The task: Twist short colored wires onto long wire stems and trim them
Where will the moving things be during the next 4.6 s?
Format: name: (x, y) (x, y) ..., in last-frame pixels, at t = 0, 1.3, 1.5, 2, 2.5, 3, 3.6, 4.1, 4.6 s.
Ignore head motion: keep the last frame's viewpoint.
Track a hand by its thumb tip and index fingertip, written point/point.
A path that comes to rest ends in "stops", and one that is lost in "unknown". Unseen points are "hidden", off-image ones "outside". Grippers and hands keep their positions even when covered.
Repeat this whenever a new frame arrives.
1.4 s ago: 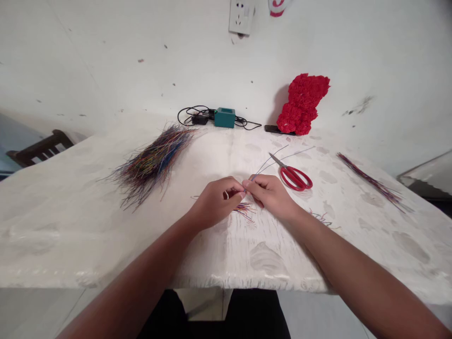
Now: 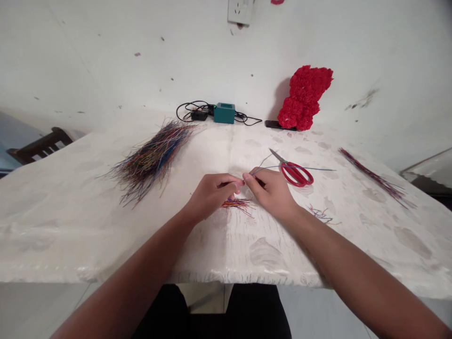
blue branched wire stem: (280, 167) (286, 177) (288, 178) (286, 185) (280, 190) (281, 196) (288, 170) (279, 159) (265, 158)
left hand: (239, 186)/(242, 192) (238, 188)/(244, 191) (238, 185)/(243, 187) (237, 182)/(244, 184) (235, 181)/(245, 182) (235, 179)/(245, 182) (242, 186)/(246, 185) (240, 190)/(240, 197) (243, 191)/(239, 200)

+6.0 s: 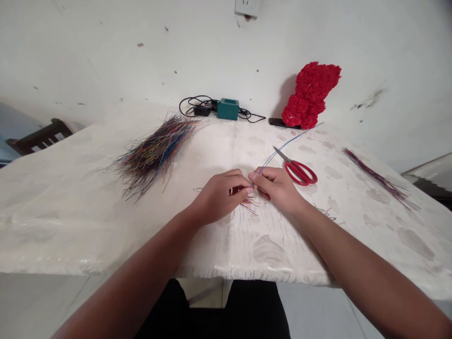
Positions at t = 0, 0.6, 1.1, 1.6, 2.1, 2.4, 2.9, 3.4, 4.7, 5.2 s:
left hand: (248, 189)/(249, 197) (247, 189)/(249, 194) (246, 190)/(251, 194) (246, 189)/(250, 193) (246, 189)/(249, 192) (247, 190)/(249, 194) (246, 188)/(243, 195) (248, 188)/(243, 197) (175, 152)/(175, 156) (176, 152)/(170, 147)

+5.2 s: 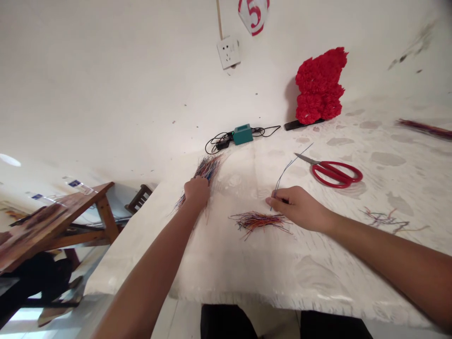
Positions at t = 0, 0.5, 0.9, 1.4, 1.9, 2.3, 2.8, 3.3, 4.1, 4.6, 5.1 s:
thin gray-brown long wire: hidden hidden (204, 170) (185, 162) (265, 157) (276, 165) (281, 169) (290, 169) (288, 167) (293, 165) (288, 171)
left hand: (210, 187)/(205, 184) (205, 186)/(200, 187) (189, 181)/(184, 183) (156, 173)/(155, 178) (251, 188)/(252, 194) (260, 195)/(261, 201) (266, 201)/(269, 208) (266, 203)/(270, 209) (264, 203)/(266, 213) (265, 207)/(267, 210) (258, 202)/(259, 209)
right hand: (267, 199)/(284, 212) (268, 198)/(282, 211) (268, 199)/(283, 211) (267, 199)/(279, 213) (266, 201)/(281, 212) (264, 200)/(282, 212) (266, 194)/(279, 207) (269, 189)/(281, 204) (266, 196)/(278, 210) (270, 190)/(282, 204) (267, 195)/(283, 209)

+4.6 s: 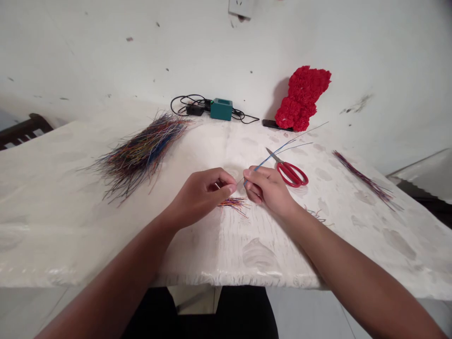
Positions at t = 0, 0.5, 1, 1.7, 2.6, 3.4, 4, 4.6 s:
blue branched wire stem: (270, 156) (267, 159) (263, 161) (263, 165) (263, 163) (266, 163) (260, 164) (266, 162)
thin gray-brown long wire: (279, 150) (272, 155) (234, 142) (228, 160) (227, 154) stops
left hand: (232, 187)/(233, 191) (226, 180)/(225, 188) (215, 164)/(217, 171) (215, 171)/(217, 172) (232, 187)/(236, 191) (233, 187)/(233, 194) (234, 188)/(232, 197) (236, 188)/(236, 195)
right hand: (244, 170)/(252, 188) (240, 175)/(250, 193) (238, 177)/(244, 194) (235, 179)/(243, 199) (237, 179)/(244, 198) (238, 176)/(245, 195) (235, 177)/(245, 197) (239, 176)/(252, 196)

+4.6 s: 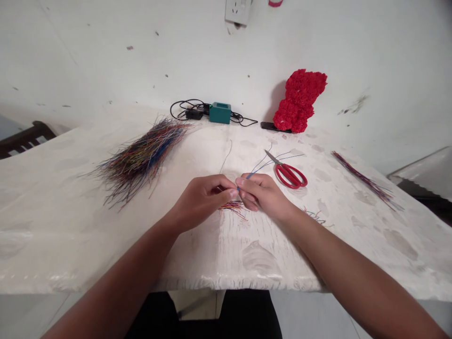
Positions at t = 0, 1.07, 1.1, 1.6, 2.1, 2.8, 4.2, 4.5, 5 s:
blue branched wire stem: (263, 165) (267, 163) (267, 163) (265, 156) (267, 153) (273, 151) (270, 155) (268, 158) (266, 166)
thin gray-brown long wire: (226, 157) (226, 157) (226, 157) (226, 157) (226, 157) (228, 159) (256, 150) (259, 148) (261, 144)
left hand: (235, 191)/(235, 198) (231, 189)/(233, 197) (231, 189)/(232, 198) (233, 191)/(232, 201) (229, 184)/(230, 189) (214, 179)/(213, 183) (237, 180)/(245, 180) (237, 185)/(241, 186) (234, 186)/(239, 192)
right hand: (238, 179)/(250, 198) (234, 180)/(244, 199) (234, 180)/(244, 199) (235, 181)/(247, 198) (243, 172)/(248, 190) (252, 165)/(255, 185) (245, 169)/(248, 188) (243, 172)/(245, 190) (239, 177)/(246, 197)

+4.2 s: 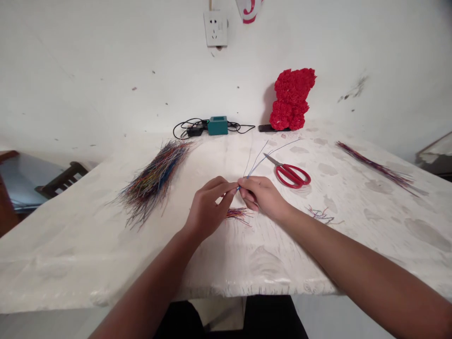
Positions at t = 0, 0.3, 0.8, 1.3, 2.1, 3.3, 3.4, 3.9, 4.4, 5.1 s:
blue branched wire stem: (260, 162) (259, 165) (257, 173) (257, 170) (256, 168) (253, 166) (248, 167) (236, 172) (238, 173) (256, 165)
thin gray-brown long wire: (249, 158) (250, 156) (249, 152) (258, 153) (260, 155) (246, 139) (234, 147) (204, 155) (206, 155) (246, 146)
left hand: (233, 190)/(241, 189) (234, 195)/(238, 195) (231, 196)/(236, 201) (234, 198)/(236, 205) (235, 198)/(237, 206) (227, 193)/(230, 204) (225, 190)/(231, 194) (230, 192)/(227, 201) (234, 195)/(231, 199) (167, 181)/(173, 181)
right hand: (238, 179)/(244, 196) (237, 182)/(242, 198) (235, 187)/(244, 204) (236, 188)/(250, 208) (235, 187)/(252, 205) (232, 194)/(246, 211) (229, 204)/(245, 217) (228, 215)/(248, 220) (229, 218)/(245, 224) (233, 193)/(251, 206)

